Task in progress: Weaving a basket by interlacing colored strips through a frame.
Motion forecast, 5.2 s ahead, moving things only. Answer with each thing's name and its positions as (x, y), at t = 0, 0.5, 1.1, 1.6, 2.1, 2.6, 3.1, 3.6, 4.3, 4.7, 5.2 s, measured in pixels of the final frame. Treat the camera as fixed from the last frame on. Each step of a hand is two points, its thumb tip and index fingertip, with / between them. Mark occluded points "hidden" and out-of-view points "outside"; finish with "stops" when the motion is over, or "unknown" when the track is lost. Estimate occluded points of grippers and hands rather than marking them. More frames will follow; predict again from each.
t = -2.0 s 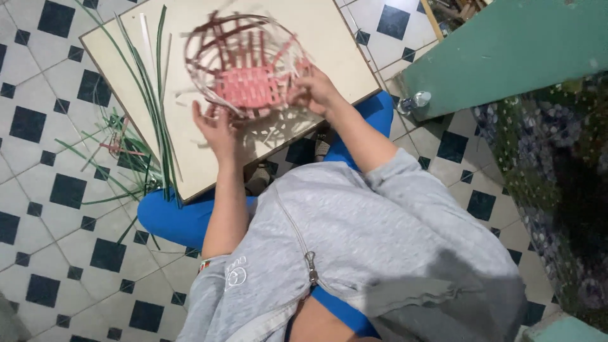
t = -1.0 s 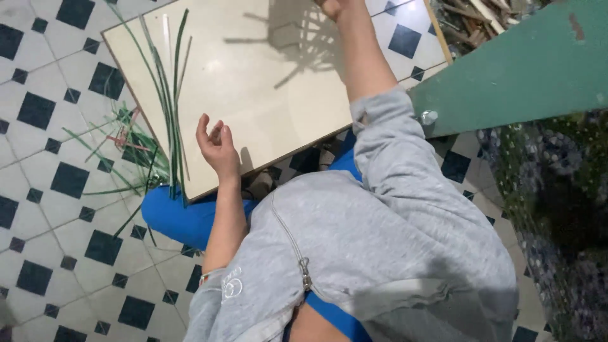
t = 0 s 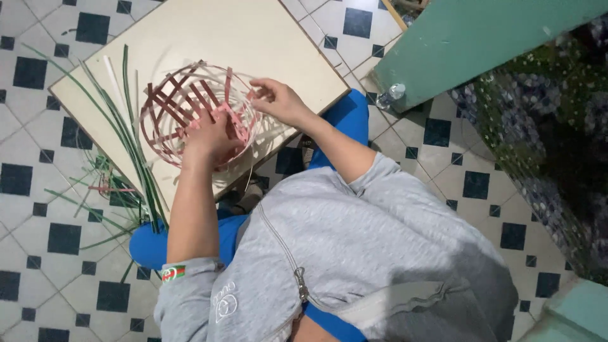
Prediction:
pink woven basket: (199, 116) (215, 119) (223, 116) (219, 114) (217, 118) stops
left hand: (245, 144)/(226, 113) (231, 135)/(220, 111) (224, 129)/(223, 104) (239, 126)/(225, 101) (221, 125)/(222, 101) (230, 132)/(223, 103) (218, 133)/(223, 104) (233, 142)/(227, 110) (235, 145)/(233, 115) (232, 149)/(230, 114) (237, 147)/(226, 108)
right hand: (250, 105)/(248, 80) (264, 53)/(257, 48) (234, 51)/(239, 51) (268, 93)/(263, 98) (255, 96)/(251, 94) (238, 85)/(222, 80) (234, 73)/(230, 75) (230, 68)/(228, 59) (236, 75)/(233, 80) (245, 80)/(237, 82) (224, 78)/(227, 78)

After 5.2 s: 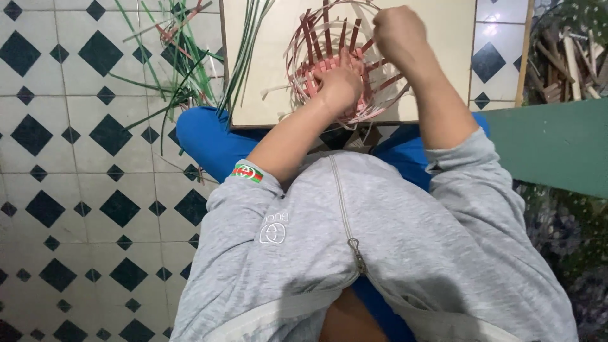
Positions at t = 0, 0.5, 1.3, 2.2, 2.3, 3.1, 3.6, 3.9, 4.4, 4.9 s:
left hand: (344, 103)/(361, 62) (349, 94)/(350, 81) (347, 86)/(352, 84) (351, 80)/(361, 65) (349, 84)/(360, 68) (349, 94)/(361, 68) (338, 91)/(367, 61) (344, 103)/(365, 62) (343, 103)/(366, 61) (339, 95)/(362, 65)
right hand: (383, 33)/(382, 35) (370, 22)/(366, 25) (348, 18)/(349, 18) (338, 23)/(338, 30) (334, 20)/(336, 22) (397, 3)/(388, 1) (418, 47)/(412, 50) (404, 75)/(412, 79) (399, 73)/(393, 75) (395, 57)/(392, 44)

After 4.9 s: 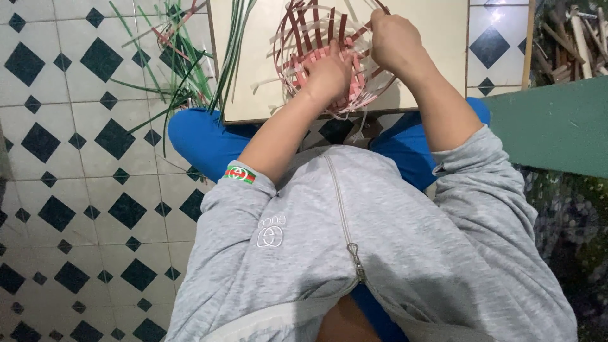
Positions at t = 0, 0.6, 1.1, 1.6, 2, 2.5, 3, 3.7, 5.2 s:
pink woven basket: (333, 55) (333, 52) (329, 52) (330, 51) (330, 49) (329, 52) (337, 52) (337, 50) (334, 34)
left hand: (327, 85)/(350, 54) (326, 89)/(350, 50) (332, 77)/(346, 51) (332, 80)/(344, 52) (324, 82)/(347, 52) (333, 78)/(344, 56) (333, 80)/(347, 60) (338, 86)/(340, 77) (284, 13)/outside
right hand: (383, 44)/(379, 30) (395, 15)/(390, 13) (351, 11)/outside outside outside outside/(345, 2) (319, 23)/(309, 20) (315, 32)/(316, 35) (395, 38)/outside

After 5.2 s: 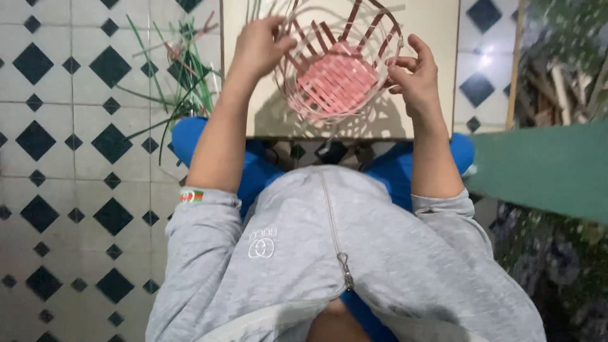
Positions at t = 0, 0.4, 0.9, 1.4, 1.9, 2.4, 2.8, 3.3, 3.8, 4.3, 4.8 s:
pink woven basket: (338, 61) (340, 72) (345, 73) (356, 75) (353, 78) (338, 73) stops
left hand: (294, 38)/(287, 21) (289, 77)/(278, 64) (300, 53)/(291, 66) (304, 53)/(300, 55) (311, 80)/(307, 81) (289, 57)/(277, 54) (369, 110)/(359, 85) (370, 127)/(363, 109) (369, 137)/(364, 109) (375, 137)/(366, 114) (348, 126)/(359, 115)
right hand: (392, 70)/(412, 36) (384, 65)/(392, 44) (395, 72)/(397, 58) (412, 72)/(416, 59) (394, 95)/(399, 79) (378, 93)/(381, 85) (379, 90)/(379, 83) (390, 100)/(387, 100) (387, 102)/(387, 96) (370, 117)/(372, 115) (390, 62)/(396, 46)

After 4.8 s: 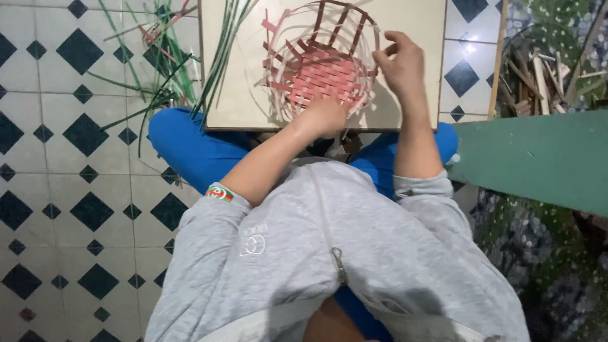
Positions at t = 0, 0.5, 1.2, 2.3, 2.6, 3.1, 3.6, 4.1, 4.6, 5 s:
pink woven basket: (321, 63) (313, 64) (329, 68) (320, 81) (317, 82) (313, 86) (316, 79) (314, 76) (316, 80) (322, 76)
left hand: (334, 119)/(345, 107) (342, 124)/(345, 102) (332, 127)/(333, 116) (328, 139)/(333, 134) (317, 150)/(324, 132) (333, 128)/(336, 93) (311, 127)/(333, 92) (312, 126)/(333, 90) (309, 130)/(331, 97) (316, 126)/(339, 90)
right hand: (376, 53)/(383, 35) (358, 59)/(369, 39) (316, 77)/(317, 59) (372, 49)/(376, 35) (374, 59)/(367, 60) (337, 42)/(344, 46) (343, 47)/(346, 53) (339, 34)/(335, 43) (337, 47)/(335, 53) (347, 44)/(346, 46)

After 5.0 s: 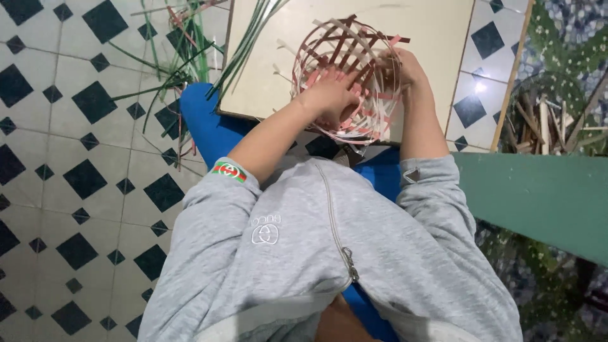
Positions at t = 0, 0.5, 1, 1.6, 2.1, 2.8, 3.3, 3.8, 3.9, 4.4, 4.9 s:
left hand: (333, 128)/(362, 96) (327, 117)/(365, 71) (335, 122)/(361, 79) (334, 124)/(361, 83) (333, 120)/(360, 84) (333, 124)/(360, 83) (331, 126)/(361, 86) (333, 124)/(359, 85) (333, 124)/(359, 84) (333, 126)/(358, 83) (329, 111)/(360, 81)
right hand: (378, 53)/(376, 55) (376, 56)/(376, 61) (370, 56)/(371, 59) (370, 50)/(371, 54) (398, 29)/(392, 29) (386, 67)/(380, 60) (377, 67)/(373, 64) (381, 65)/(377, 65) (384, 64)/(379, 65) (382, 66)/(377, 70) (404, 43)/(410, 26)

